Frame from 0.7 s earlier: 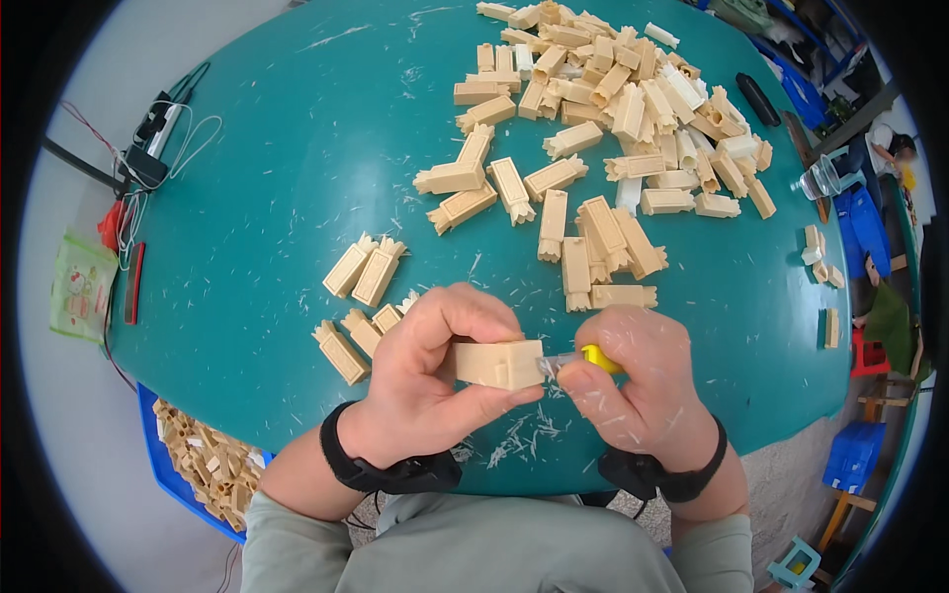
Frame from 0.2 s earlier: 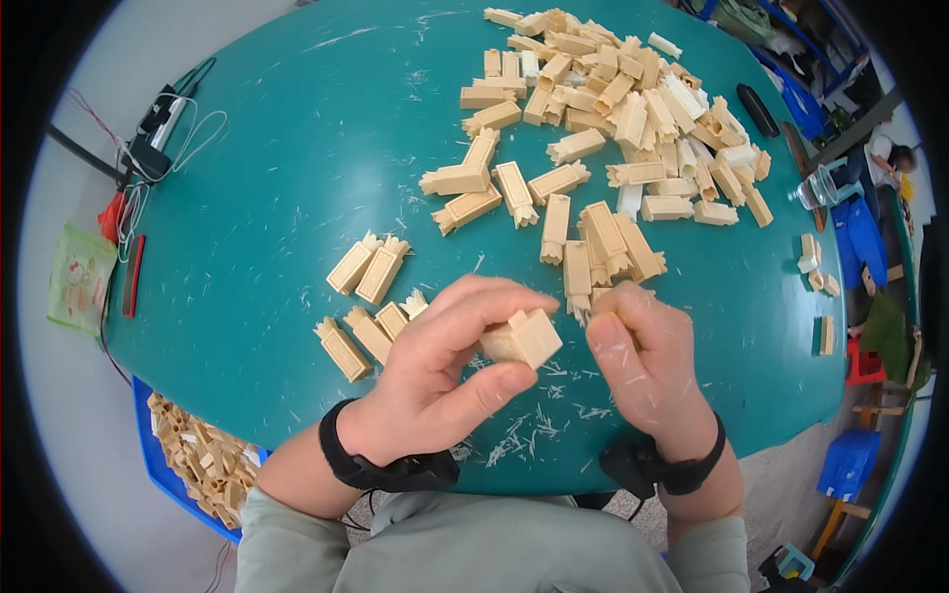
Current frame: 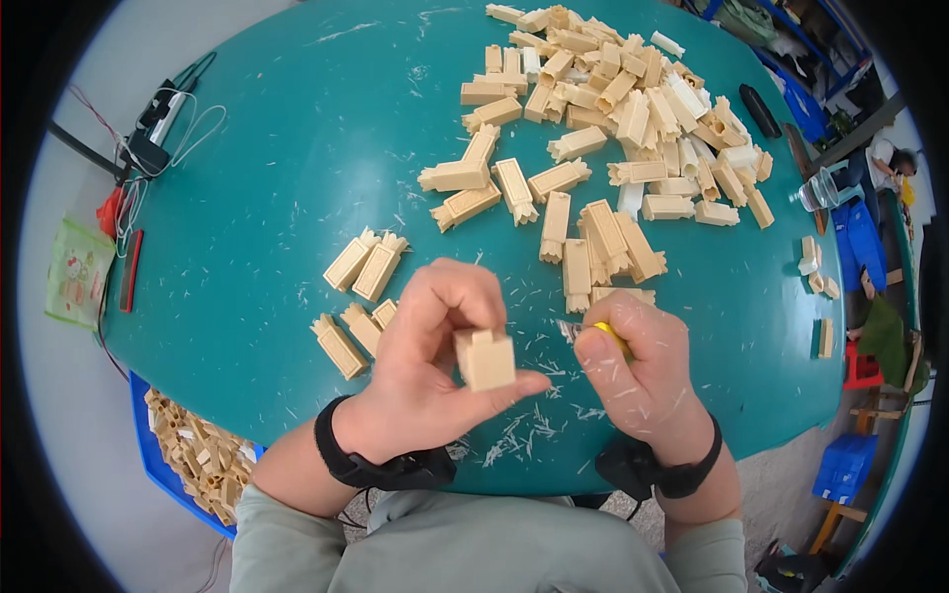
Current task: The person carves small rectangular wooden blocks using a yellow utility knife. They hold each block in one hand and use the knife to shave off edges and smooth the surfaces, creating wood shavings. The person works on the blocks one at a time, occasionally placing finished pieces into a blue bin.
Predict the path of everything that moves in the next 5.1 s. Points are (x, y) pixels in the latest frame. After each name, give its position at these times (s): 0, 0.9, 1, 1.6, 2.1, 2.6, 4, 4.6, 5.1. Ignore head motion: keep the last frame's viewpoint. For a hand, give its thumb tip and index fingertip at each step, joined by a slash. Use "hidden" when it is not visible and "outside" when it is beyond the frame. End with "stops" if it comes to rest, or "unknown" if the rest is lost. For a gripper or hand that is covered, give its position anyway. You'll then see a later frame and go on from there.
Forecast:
yellow utility knife: (602, 331) (599, 345) (606, 331) (601, 340) (594, 341) (622, 332) (574, 364) (579, 351) hidden
beige rectangular block: (485, 359) (511, 355) (515, 372) (507, 339) (514, 339) (482, 296) (545, 291) (530, 284) (556, 356)
left hand: (537, 393)/(501, 302) (531, 396)/(520, 336) (534, 426)/(526, 365) (517, 362)/(500, 319) (513, 347)/(512, 326) (511, 335)/(474, 263) (514, 352)/(506, 341) (513, 351)/(499, 343) (534, 364)/(523, 333)
right hand: (565, 346)/(592, 342) (557, 359)/(596, 339) (567, 339)/(603, 327) (561, 341)/(594, 351) (554, 341)/(593, 352) (572, 336)/(592, 329) (537, 379)/(569, 368) (540, 357)/(581, 352) (600, 322)/(597, 325)

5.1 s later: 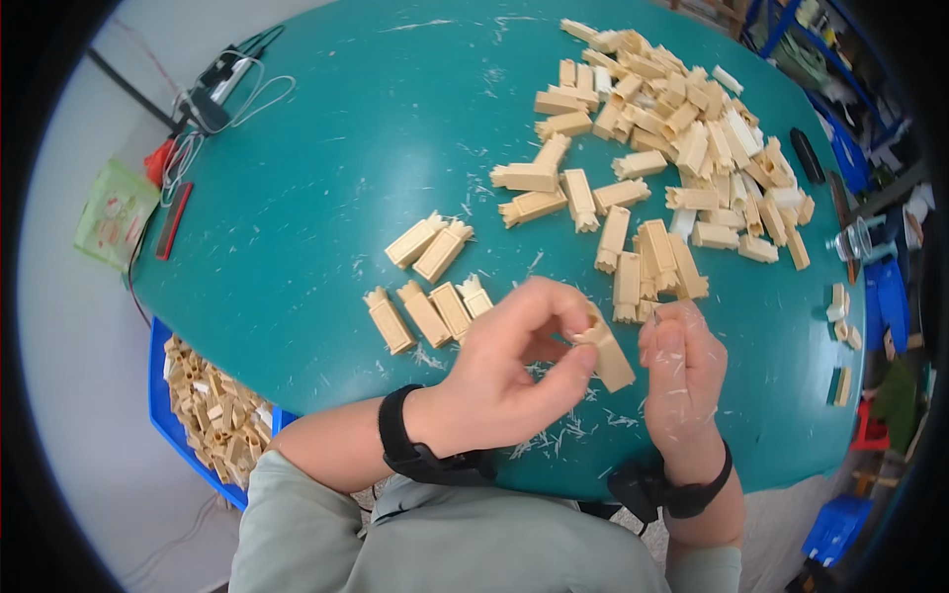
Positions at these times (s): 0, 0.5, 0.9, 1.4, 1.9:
beige rectangular block: (525, 176) (525, 176) (525, 176) (567, 217) (604, 299)
beige rectangular block: (532, 206) (532, 206) (532, 206) (575, 247) (608, 244)
beige rectangular block: (580, 199) (580, 199) (580, 199) (583, 197) (599, 193)
bunch of beige rectangular blocks: (429, 286) (407, 283) (393, 281) (372, 279) (372, 279)
left hand: (584, 359)/(579, 327) (507, 301)/(501, 257) (416, 295)/(416, 245) (560, 235)/(559, 199) (602, 330)/(615, 277)
right hand: (648, 328)/(642, 332) (642, 315)/(640, 328) (643, 315)/(642, 329) (649, 308)/(646, 321) (642, 322)/(646, 331)

